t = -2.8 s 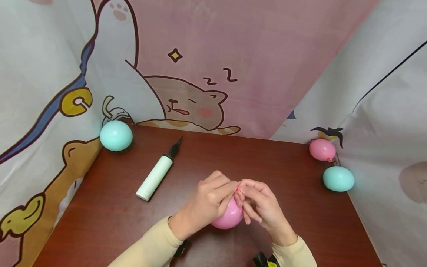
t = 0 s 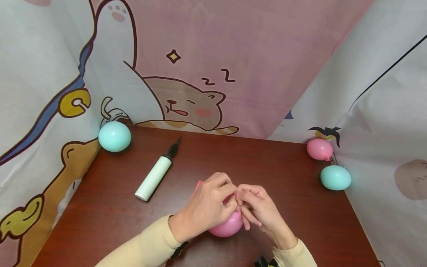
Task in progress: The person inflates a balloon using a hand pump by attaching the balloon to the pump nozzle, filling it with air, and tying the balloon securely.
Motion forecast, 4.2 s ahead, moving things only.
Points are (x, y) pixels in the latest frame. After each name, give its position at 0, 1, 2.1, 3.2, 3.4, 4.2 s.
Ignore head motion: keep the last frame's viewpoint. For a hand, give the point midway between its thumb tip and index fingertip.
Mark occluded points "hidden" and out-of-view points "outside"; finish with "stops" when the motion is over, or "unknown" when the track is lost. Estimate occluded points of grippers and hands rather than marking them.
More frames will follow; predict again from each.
inflated pink balloon: (225, 218) (224, 215) (222, 216) (220, 218) (221, 217) (224, 205)

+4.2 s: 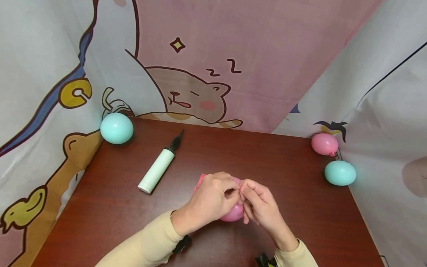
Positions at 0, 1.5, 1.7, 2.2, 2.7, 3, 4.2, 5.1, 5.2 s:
inflated pink balloon: (229, 201) (231, 207) (232, 209) (230, 213) (230, 215) (229, 215) (232, 190) (243, 193) (241, 195)
left hand: (243, 192) (244, 189) (248, 191) (238, 197) (242, 200) (242, 200) (254, 206) (243, 192) (245, 191)
right hand: (247, 196) (250, 198) (251, 198) (247, 200) (249, 201) (248, 201) (257, 190) (247, 191) (248, 192)

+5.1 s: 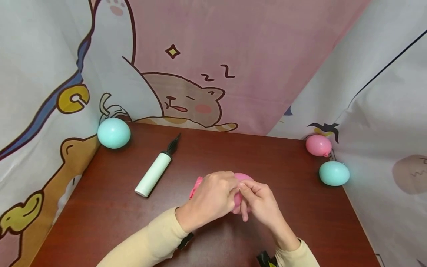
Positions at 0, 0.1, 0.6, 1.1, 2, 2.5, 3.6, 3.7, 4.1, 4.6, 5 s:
inflated pink balloon: (237, 193) (235, 194) (232, 200) (231, 202) (227, 219) (230, 208) (229, 216) (229, 216) (227, 217) (228, 215) (225, 216)
left hand: (237, 192) (239, 191) (247, 185) (243, 191) (236, 205) (238, 203) (241, 198) (241, 198) (240, 199) (241, 197) (244, 194)
right hand: (241, 191) (242, 192) (256, 196) (250, 196) (245, 209) (242, 204) (247, 202) (247, 201) (249, 201) stops

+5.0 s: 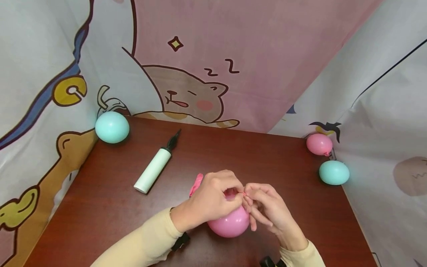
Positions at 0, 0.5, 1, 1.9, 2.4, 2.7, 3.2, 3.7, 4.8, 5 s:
inflated pink balloon: (228, 217) (231, 215) (228, 216) (230, 208) (229, 209) (227, 209) (229, 210) (230, 210) (231, 204) (232, 204)
left hand: (248, 194) (250, 197) (246, 203) (243, 195) (247, 193) (249, 195) (247, 187) (253, 189) (245, 194) (246, 194)

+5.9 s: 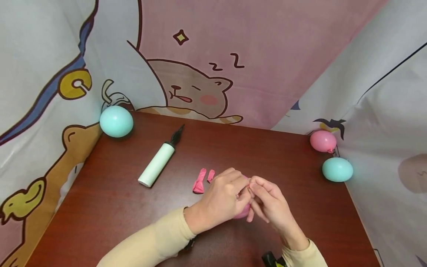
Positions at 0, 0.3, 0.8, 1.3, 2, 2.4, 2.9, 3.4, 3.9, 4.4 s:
inflated pink balloon: (238, 202) (236, 205) (238, 205) (236, 210) (232, 209) (233, 207) (229, 209) (233, 206) stops

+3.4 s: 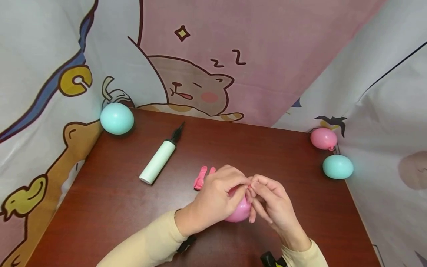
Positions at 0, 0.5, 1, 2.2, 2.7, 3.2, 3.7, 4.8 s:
inflated pink balloon: (235, 203) (236, 202) (236, 200) (236, 193) (235, 193) (233, 199) (233, 200) (232, 196)
left hand: (255, 185) (252, 189) (252, 191) (248, 181) (247, 182) (250, 181) (253, 184) (247, 183)
right hand: (258, 192) (256, 193) (255, 194) (252, 184) (251, 183) (257, 184) (257, 183) (252, 187)

